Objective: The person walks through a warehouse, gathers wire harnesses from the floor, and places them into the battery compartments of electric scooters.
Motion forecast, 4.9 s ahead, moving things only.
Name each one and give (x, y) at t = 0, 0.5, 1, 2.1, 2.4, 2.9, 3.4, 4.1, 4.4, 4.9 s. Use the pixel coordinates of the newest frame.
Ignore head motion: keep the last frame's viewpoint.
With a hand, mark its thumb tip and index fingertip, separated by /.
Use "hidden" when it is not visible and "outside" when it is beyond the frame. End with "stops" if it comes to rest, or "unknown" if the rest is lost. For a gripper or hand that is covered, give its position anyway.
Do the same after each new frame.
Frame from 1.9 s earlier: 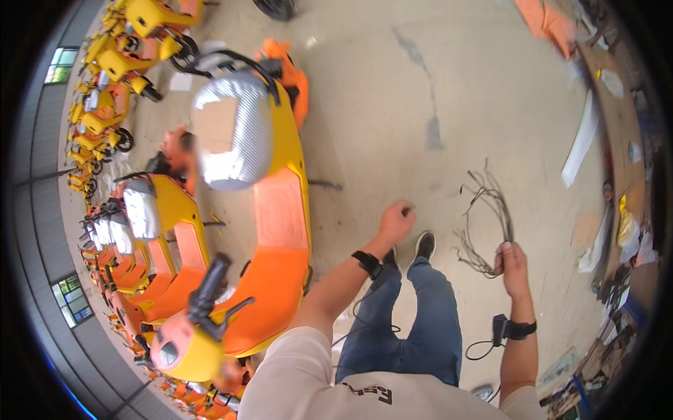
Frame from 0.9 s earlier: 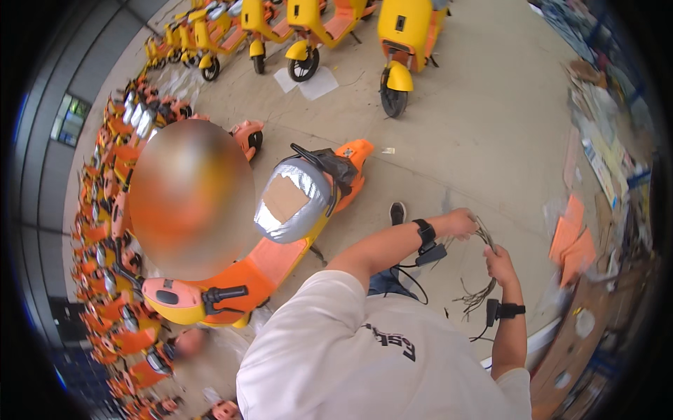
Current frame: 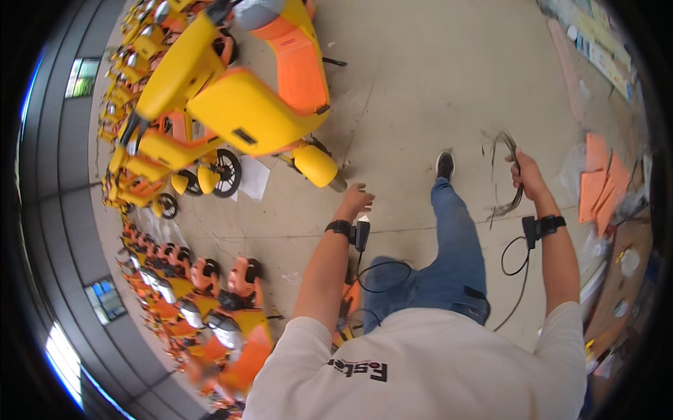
bundle of grey wire harnesses: (518, 168) (470, 90) (474, 106) (443, 76) (417, 121) (362, 209) (286, 268) (225, 227) (219, 231) (221, 256)
thin grey wire harness: (365, 110) (365, 110) (365, 108) (374, 139) (372, 143) hidden hidden hidden hidden hidden
left hand: (372, 192)/(366, 185) (356, 140)/(355, 142) (357, 130)/(353, 127) (383, 170)/(381, 174) (387, 174)/(389, 176) (365, 222)/(362, 217) (289, 272)/(271, 269) (229, 251)/(233, 247) (213, 233)/(222, 227) (217, 255)/(219, 253)
right hand: (519, 145)/(509, 158) (469, 88)/(465, 98) (482, 87)/(476, 93) (442, 74)/(440, 86) (418, 125)/(422, 136) (353, 204)/(365, 207) (275, 259)/(283, 261) (221, 234)/(229, 230) (219, 234)/(226, 229) (255, 195)/(261, 193)

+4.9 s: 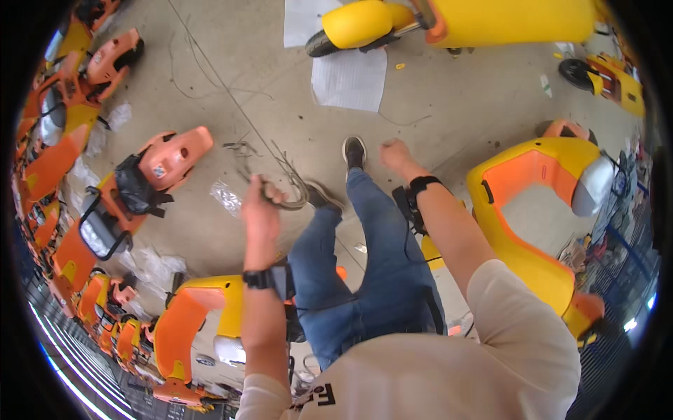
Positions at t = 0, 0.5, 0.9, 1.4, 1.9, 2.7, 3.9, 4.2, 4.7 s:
bundle of grey wire harnesses: (269, 197) (259, 158) (263, 143) (267, 146) (341, 114) (330, 113) (290, 139) (274, 139) (262, 163)
thin grey wire harness: (387, 119) (396, 121) (390, 126) (370, 116) (352, 110) hidden (301, 82) (276, 93) hidden
left hand: (253, 176)/(265, 180) (248, 151)/(259, 152) (254, 134)/(266, 136) (264, 131)/(275, 138) (347, 110)/(350, 117) (338, 109)/(339, 114) (294, 133)/(298, 135) (284, 132)/(290, 135) (265, 155)/(276, 157)
right hand: (381, 147)/(381, 149) (393, 125)/(401, 119) (390, 131)/(393, 130) (368, 117)/(371, 118) (354, 105)/(357, 107) unknown

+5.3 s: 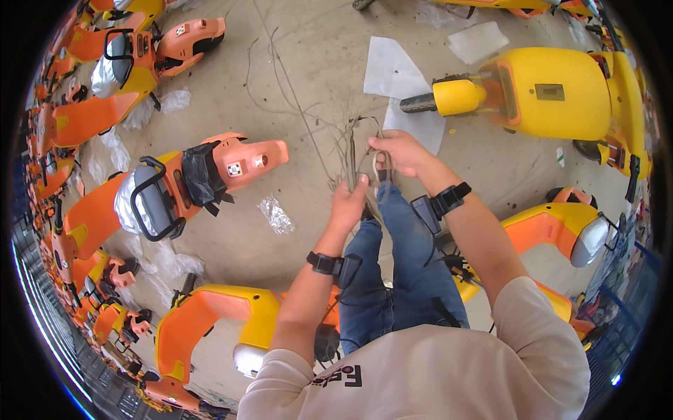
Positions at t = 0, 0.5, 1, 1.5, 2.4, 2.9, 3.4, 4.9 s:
bundle of grey wire harnesses: (353, 184) (348, 133) (363, 87) (341, 38) (313, 28) (317, 24) (317, 24) outside
thin grey wire harness: (286, 97) (286, 97) (286, 97) (286, 97) (282, 94) (260, 95) (259, 102) hidden
thin grey wire harness: (263, 108) (263, 108) (263, 108) (263, 108) (263, 108) (251, 94) (255, 100) hidden
left hand: (361, 175)/(366, 181) (328, 106)/(342, 105) (357, 63)/(369, 74) (326, 35)/(326, 43) (285, 96)/(281, 98) (264, 96)/(260, 96) (259, 105)/(255, 107) outside
right hand: (376, 134)/(372, 140) (390, 144)/(386, 138) (374, 103)/(373, 84) (334, 40)/(339, 48) (310, 24)/(313, 32) (315, 20)/(317, 28) (316, 21)/(318, 27) outside

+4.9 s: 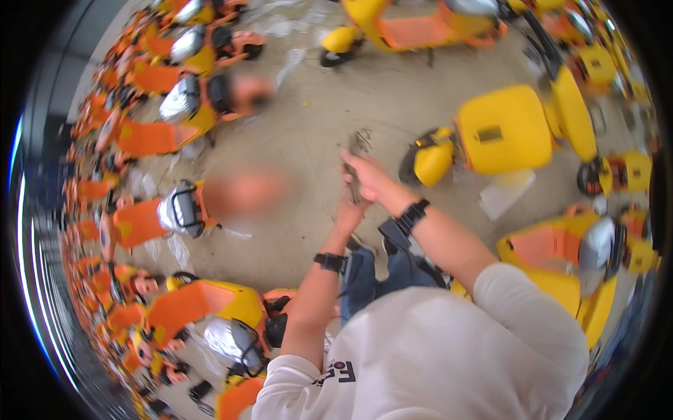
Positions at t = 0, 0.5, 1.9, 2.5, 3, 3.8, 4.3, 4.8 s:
bundle of grey wire harnesses: (354, 181) (372, 151) (400, 142) (391, 129) (375, 100) (299, 86) (285, 86) (295, 93)
thin grey wire harness: hidden (382, 103) (391, 128) (372, 95) (366, 69) hidden hidden hidden
left hand: (368, 200)/(357, 194) (365, 172)/(360, 164) (374, 129)/(377, 127) (351, 114)/(356, 114) (359, 98)/(361, 101) (300, 80)/(302, 81) (285, 84)/(289, 86) (295, 92)/(299, 93)
right hand: (344, 150)/(344, 160) (365, 124)/(365, 134) (396, 139)/(394, 144) (396, 126)/(391, 127) (380, 86)/(378, 89) (344, 78)/(349, 83) (356, 82)/(362, 80) (355, 81)/(355, 77)

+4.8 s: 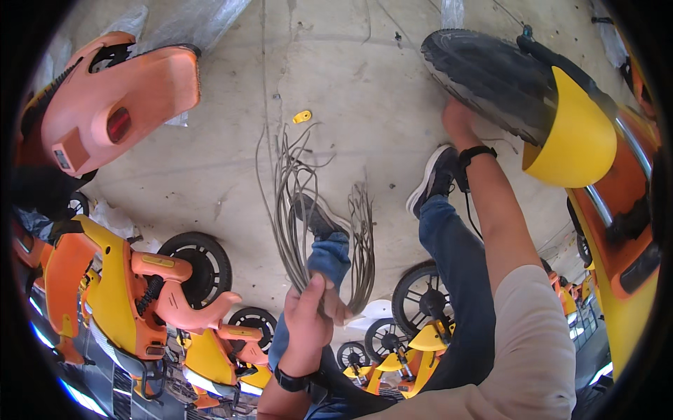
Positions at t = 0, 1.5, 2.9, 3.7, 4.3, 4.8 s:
thin grey wire harness: (463, 124) (432, 17) hidden hidden hidden hidden
thin grey wire harness: hidden (379, 25) (379, 25) outside (371, 4) (376, 8)
right hand: (449, 100)/(456, 89) (424, 18)/(429, 25) outside outside outside outside

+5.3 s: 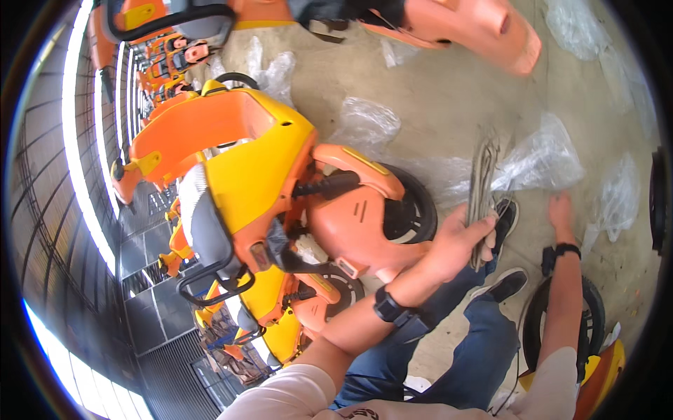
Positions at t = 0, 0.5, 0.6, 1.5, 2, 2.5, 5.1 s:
bundle of grey wire harnesses: (478, 226) (402, 285) (433, 297) (563, 252) (549, 260) (527, 226) hidden
thin grey wire harness: (557, 195) (601, 228) (608, 230) (540, 245) (534, 242) hidden hidden
left hand: (489, 218)/(491, 219) (418, 277)/(430, 268) (451, 275)/(462, 269) (578, 259)/(563, 257) (561, 255)/(551, 257) (544, 220)/(542, 224) unknown
right hand: (555, 199)/(563, 190) (592, 267)/(595, 263) (604, 257)/(607, 255) (555, 266)/(557, 267) (546, 282)/(550, 279) unknown

